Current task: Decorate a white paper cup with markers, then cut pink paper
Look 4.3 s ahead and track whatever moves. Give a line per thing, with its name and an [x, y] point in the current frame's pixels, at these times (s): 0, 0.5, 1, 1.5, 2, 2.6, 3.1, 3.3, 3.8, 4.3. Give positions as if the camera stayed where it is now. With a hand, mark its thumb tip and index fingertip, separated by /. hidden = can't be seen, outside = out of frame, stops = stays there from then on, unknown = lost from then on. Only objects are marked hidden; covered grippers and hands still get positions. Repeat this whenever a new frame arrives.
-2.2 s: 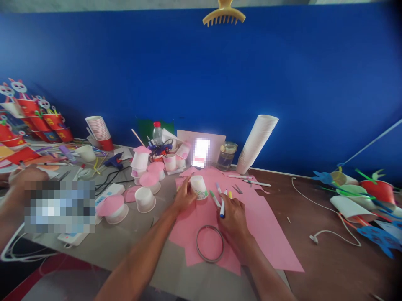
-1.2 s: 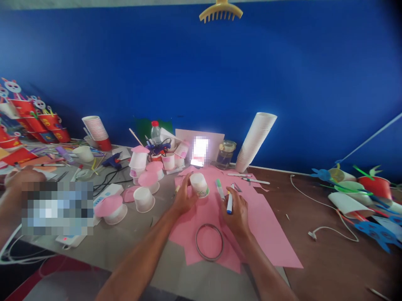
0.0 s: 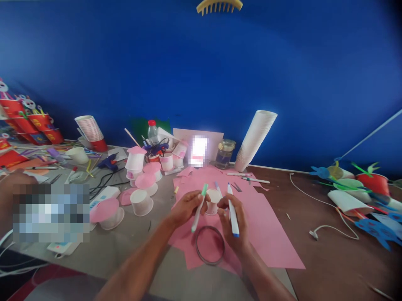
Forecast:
white marker with green end: [199, 211] [207, 228] [187, 193] [180, 188] [188, 194] [193, 198] stops
white marker with blue end: [232, 212] [248, 208] [245, 201] [240, 202] [244, 217] [219, 224] stops
peach marker cap: [177, 190] [177, 190] [183, 189] [188, 188] [194, 187] [199, 193] [203, 196] stops
green marker cap: [205, 190] [219, 210] [185, 176] [182, 185] [185, 177] [189, 181] [191, 185] [190, 185] [192, 188] [191, 191]
left hand: [204, 194]/[210, 202] [215, 217]/[219, 226] [191, 183]/[190, 186] [181, 190]/[179, 191] [195, 186]/[194, 182] [202, 189]/[197, 192] [204, 190]/[199, 191] [204, 190]/[199, 193] [203, 191]/[200, 196] [204, 193]/[201, 198]
right hand: [221, 209]/[225, 194] [239, 201]/[239, 191] [236, 197]/[238, 187] [233, 198]/[233, 187] [230, 207]/[225, 197] [211, 221]/[202, 209] [211, 218]/[208, 210] [210, 217]/[204, 213] [211, 217]/[202, 213] [208, 217]/[200, 216]

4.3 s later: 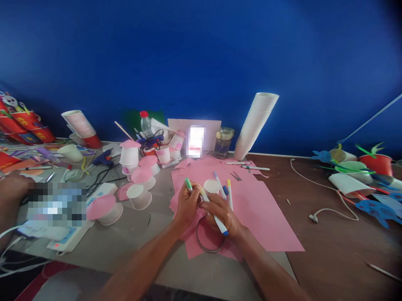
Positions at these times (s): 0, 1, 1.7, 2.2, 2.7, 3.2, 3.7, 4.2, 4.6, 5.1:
white marker with green end: [190, 189] [202, 200] [219, 207] [206, 201] [210, 219] [208, 213] [206, 206] [209, 204] [247, 184] [230, 184]
white marker with blue end: [215, 214] [193, 184] stops
peach marker cap: [201, 189] [188, 174] stops
green marker cap: [188, 184] [207, 186] [228, 197] [207, 178] [218, 198] [262, 182] [244, 187] [229, 192] [219, 195] [219, 195]
metal ring: [210, 233] [210, 233] [210, 233] [210, 233] [210, 233] [205, 249] stops
left hand: [202, 185]/[198, 190] [205, 197]/[212, 200] [222, 205]/[222, 218] [207, 194]/[214, 196] [217, 201]/[218, 210] [229, 213]/[228, 231] [207, 194]/[211, 189] [199, 188]/[200, 184] [199, 181]/[197, 178] [210, 199]/[205, 185]
right hand: [207, 208]/[198, 208] [221, 206]/[212, 192] [231, 191]/[221, 199] [230, 194]/[217, 184] [218, 195]/[213, 201] [265, 178]/[255, 184] [230, 187]/[229, 185] [207, 213]/[204, 196] [238, 190]/[236, 179] [223, 189]/[221, 180]

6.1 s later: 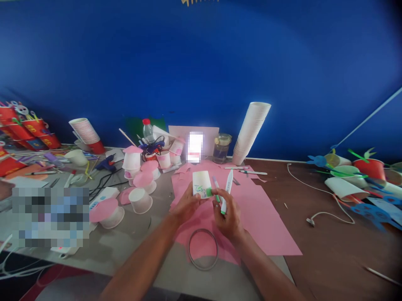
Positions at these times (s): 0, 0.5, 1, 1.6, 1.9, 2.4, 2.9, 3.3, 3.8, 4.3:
white marker with green end: [227, 192] [221, 197] [225, 192] [231, 190] [243, 197] [235, 195] [233, 200] stops
left hand: [201, 194]/[204, 179] [201, 191]/[203, 182] [196, 183]/[203, 177] [200, 190]/[203, 180] [203, 191]/[205, 180] stops
right hand: [216, 202]/[215, 190] [213, 207]/[211, 193] [216, 201]/[213, 190] [229, 202]/[227, 187] [236, 190]/[238, 196] [229, 189]/[226, 191] [221, 193]/[220, 194] stops

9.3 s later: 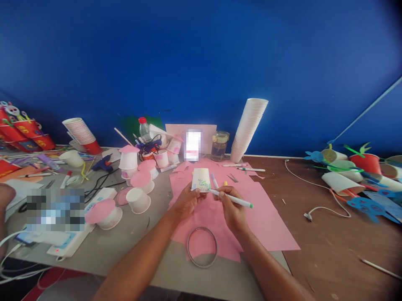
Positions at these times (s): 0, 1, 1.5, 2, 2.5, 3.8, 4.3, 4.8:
right hand: [220, 192]/[217, 193] [218, 193]/[216, 195] [220, 192]/[218, 195] [220, 191]/[218, 194] [219, 192]/[218, 195] [224, 191]/[219, 181] [217, 195]/[214, 194] [216, 195]/[213, 195]

